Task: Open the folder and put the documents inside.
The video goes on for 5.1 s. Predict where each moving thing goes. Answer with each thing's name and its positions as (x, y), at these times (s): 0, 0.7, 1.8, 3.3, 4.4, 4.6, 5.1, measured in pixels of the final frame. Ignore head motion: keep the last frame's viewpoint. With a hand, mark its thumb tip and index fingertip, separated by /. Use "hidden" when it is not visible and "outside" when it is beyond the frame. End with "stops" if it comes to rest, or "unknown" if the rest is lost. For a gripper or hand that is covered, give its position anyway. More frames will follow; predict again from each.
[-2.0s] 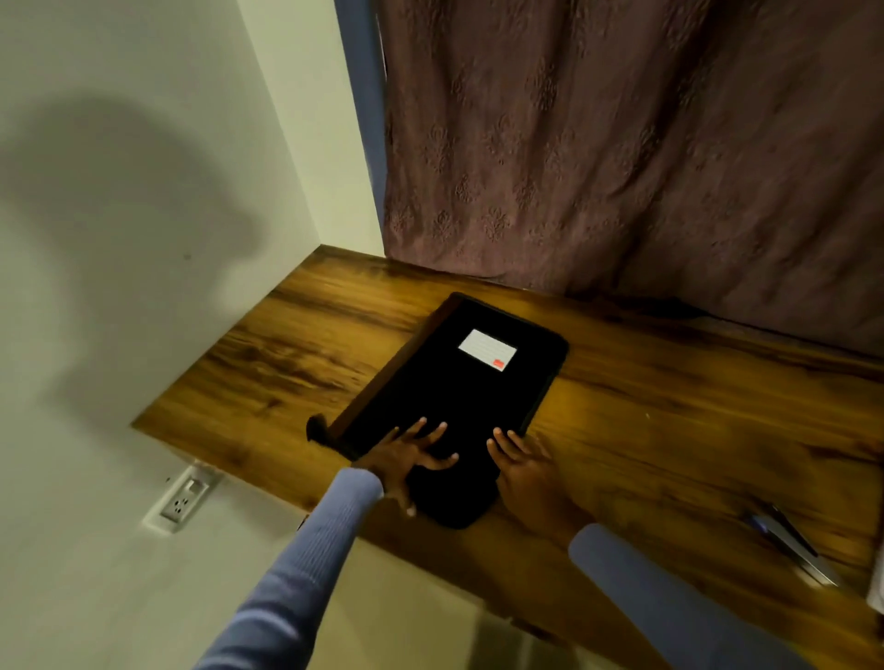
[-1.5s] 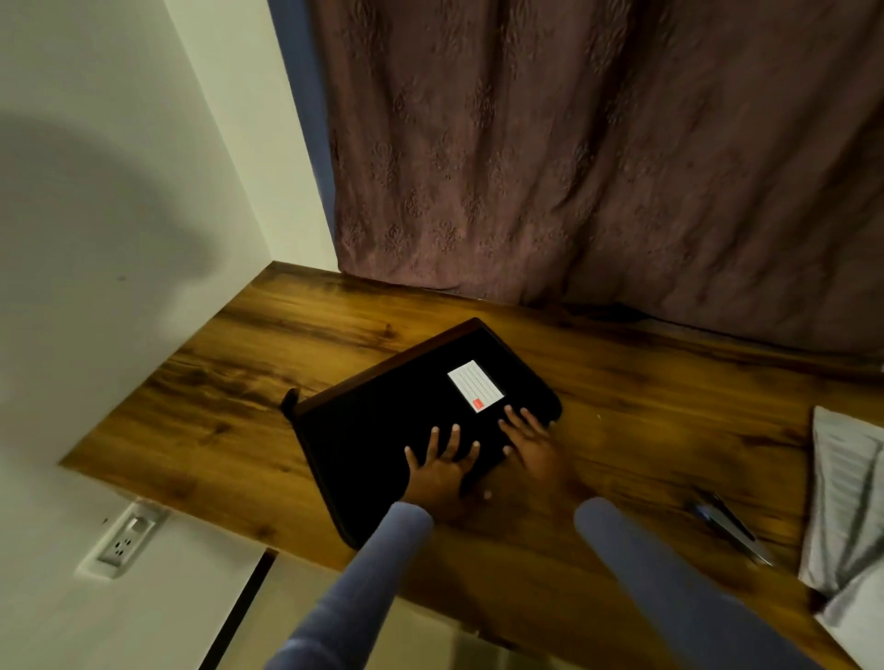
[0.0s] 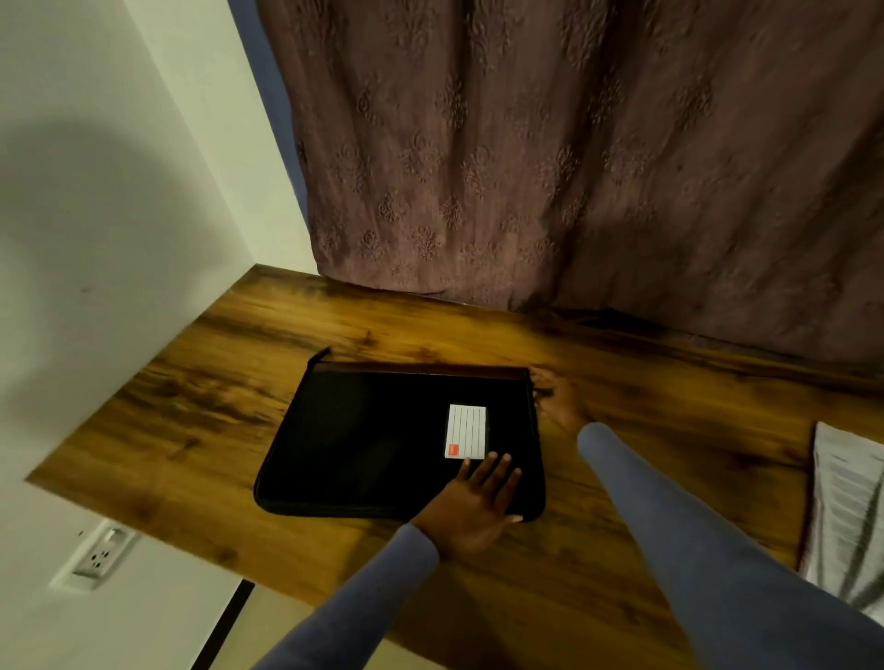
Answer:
black zip folder: (403, 439) (397, 440) (443, 433) (523, 437) (446, 430) (436, 436) (437, 444)
left hand: (512, 492)/(508, 450) (502, 498)/(504, 473) (485, 533)/(462, 479) (528, 535)/(513, 492) (332, 573)/(352, 579) (311, 581)/(317, 573) (455, 549)/(429, 496)
right hand: (537, 398)/(533, 375) (547, 397)/(536, 404) (596, 475)/(596, 475) (640, 578)/(634, 574) (541, 609)/(550, 607) (535, 615)/(546, 606) (596, 512)/(598, 491)

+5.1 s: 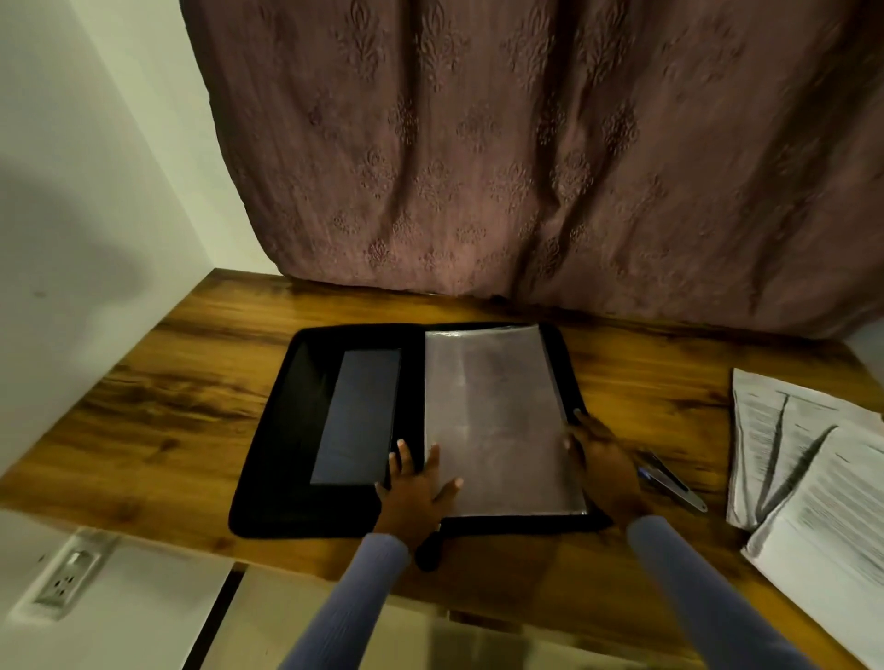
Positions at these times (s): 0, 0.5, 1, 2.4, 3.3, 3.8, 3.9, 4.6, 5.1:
black zip folder: (417, 428) (405, 413) (393, 411) (449, 403) (423, 410) stops
stapled printed document: (829, 532) (829, 532) (829, 532) (829, 532) (829, 532) outside (875, 559) (590, 411) (481, 474)
left hand: (459, 480)/(430, 443) (372, 440)/(356, 439) (389, 422)/(352, 398) (404, 470)/(385, 416) (791, 493)/(785, 481) (842, 489)/(835, 480) (845, 474)/(842, 466) (534, 369)/(535, 360) (446, 427)/(446, 425)
right hand: (569, 440)/(569, 426) (537, 499)/(537, 506) (555, 467)/(538, 463) (522, 419)/(528, 439) (852, 525)/(851, 517) (877, 545)/(879, 534) (877, 544)/(883, 530) (628, 387)/(621, 375) (437, 445)/(458, 447)

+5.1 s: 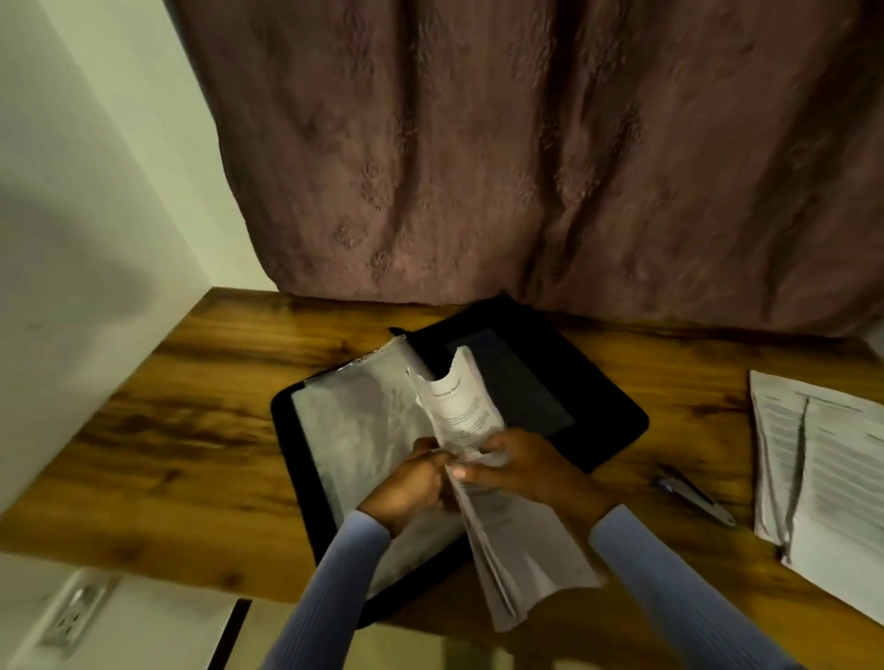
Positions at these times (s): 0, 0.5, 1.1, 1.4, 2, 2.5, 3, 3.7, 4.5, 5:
stapled printed document: (497, 497) (524, 503) (545, 541) (534, 558) (436, 510) (465, 585) (470, 584) (453, 595) (442, 564) (385, 463)
left hand: (458, 449)/(458, 446) (408, 554)/(401, 532) (376, 528)/(380, 519) (334, 582)/(360, 550) (349, 567)/(385, 503) (363, 590)/(378, 531) (334, 590)/(352, 568) (303, 601)/(305, 599) (314, 609)/(309, 602) (304, 607)/(304, 606)
right hand: (451, 471)/(473, 471) (484, 485)/(505, 464) (542, 555)/(561, 590) (526, 594)/(549, 628) (499, 616)/(479, 591) (420, 572)/(432, 528) (493, 565)/(470, 530) (508, 622)/(517, 588) outside (432, 578)/(433, 565)

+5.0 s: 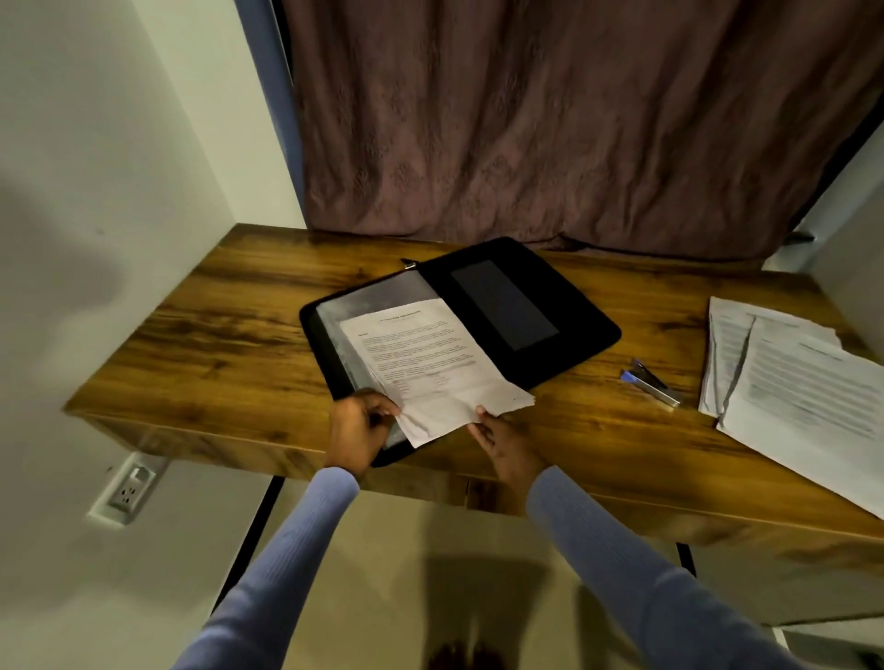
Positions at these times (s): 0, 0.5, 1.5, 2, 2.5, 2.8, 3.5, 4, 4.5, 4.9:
stapled printed document: (428, 366) (410, 343) (395, 323) (478, 273) (515, 287) stops
stapled printed document: (808, 407) (808, 407) (808, 407) (808, 407) (808, 407) (808, 407) (839, 399) (714, 327) (515, 355) (464, 377)
left hand: (395, 420)/(397, 415) (387, 415)/(392, 410) (388, 399)/(385, 392) (456, 340)/(455, 333) (530, 351)/(538, 346) (649, 357)/(656, 354) (775, 372)/(770, 361) (654, 308)/(651, 289) (456, 335)/(461, 325) (408, 359)/(417, 352)
right hand: (478, 408)/(476, 408) (441, 395)/(443, 395) (412, 416)/(416, 379) (554, 289)/(553, 297) (601, 341)/(604, 358) (705, 359)/(706, 373) (817, 396)/(814, 391) (749, 340)/(753, 331) (539, 348)/(535, 338) (499, 372)/(493, 364)

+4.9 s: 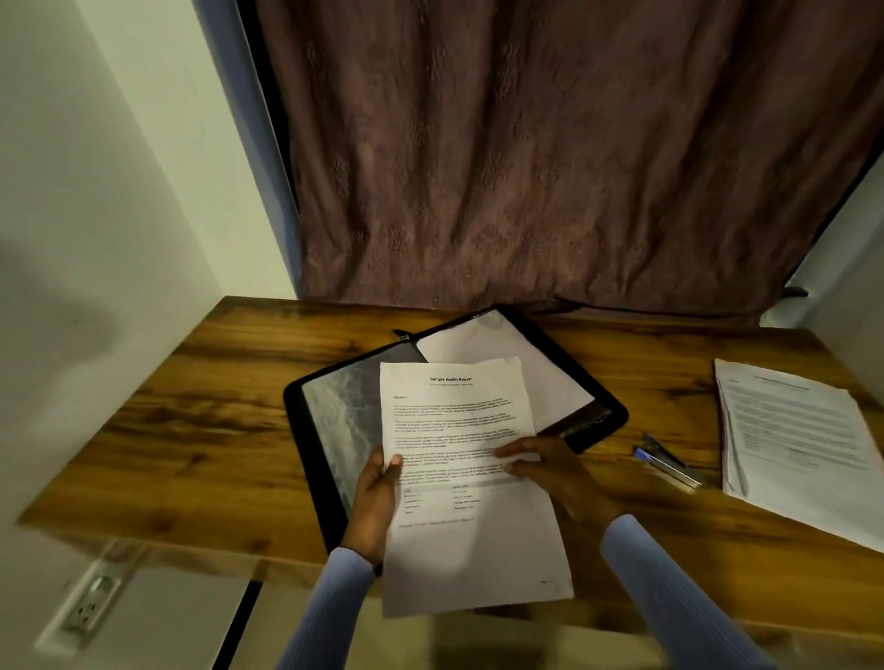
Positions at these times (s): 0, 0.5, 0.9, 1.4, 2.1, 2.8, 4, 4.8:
stapled printed document: (467, 481) (494, 471) (528, 480) (542, 483) (554, 499) (572, 512) (463, 500) (484, 563)
left hand: (403, 457)/(413, 446) (429, 439)/(473, 447) (408, 518)/(391, 503) (387, 505)/(391, 491) (396, 509)/(394, 511) (391, 486)/(403, 480) (395, 485)/(417, 450) (401, 492)/(377, 475)
right hand: (504, 465)/(497, 455) (473, 440)/(483, 433) (503, 453)/(504, 428) (523, 457)/(523, 430) (533, 466)/(532, 439) (552, 478)/(551, 450) (514, 545)/(509, 541) (477, 498)/(462, 472)

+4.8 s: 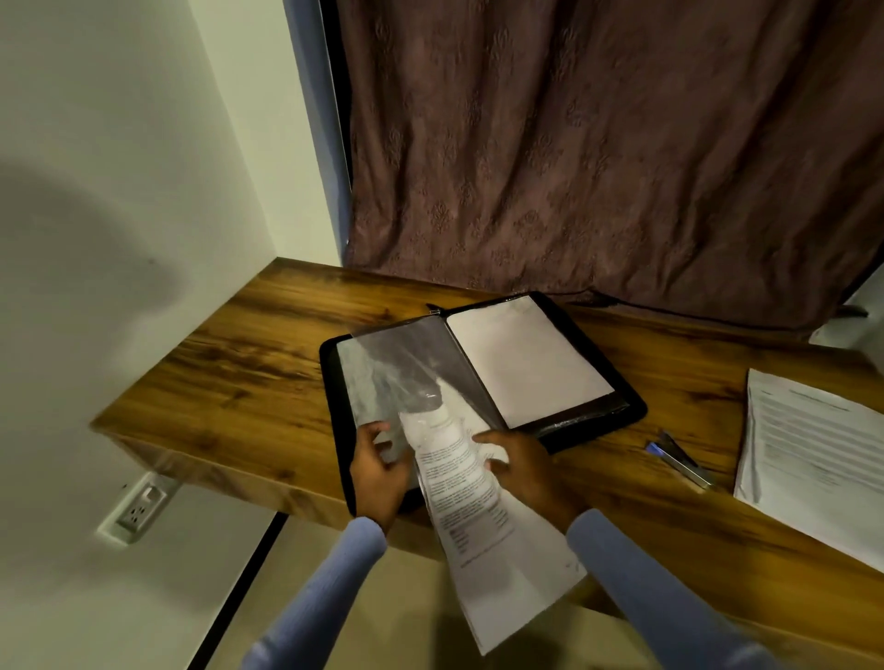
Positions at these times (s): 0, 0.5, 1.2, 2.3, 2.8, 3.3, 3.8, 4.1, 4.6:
stapled printed document: (481, 511) (495, 527) (478, 531) (450, 450) (426, 402) (421, 388) (416, 377) (416, 369) (471, 344)
left hand: (415, 444)/(395, 426) (420, 443)/(419, 441) (405, 462)/(405, 460) (398, 459)/(399, 452) (400, 446)/(403, 440) (402, 452)/(402, 445) (397, 448)/(402, 440) (395, 435)/(401, 430) (451, 387)/(460, 389)
right hand: (485, 461)/(473, 437) (521, 478)/(515, 449) (554, 560)/(560, 531) (480, 516)/(487, 510) (451, 461)/(455, 459) (448, 448)/(453, 446) (450, 456)/(466, 458) (415, 460)/(418, 427) (531, 356)/(529, 348)

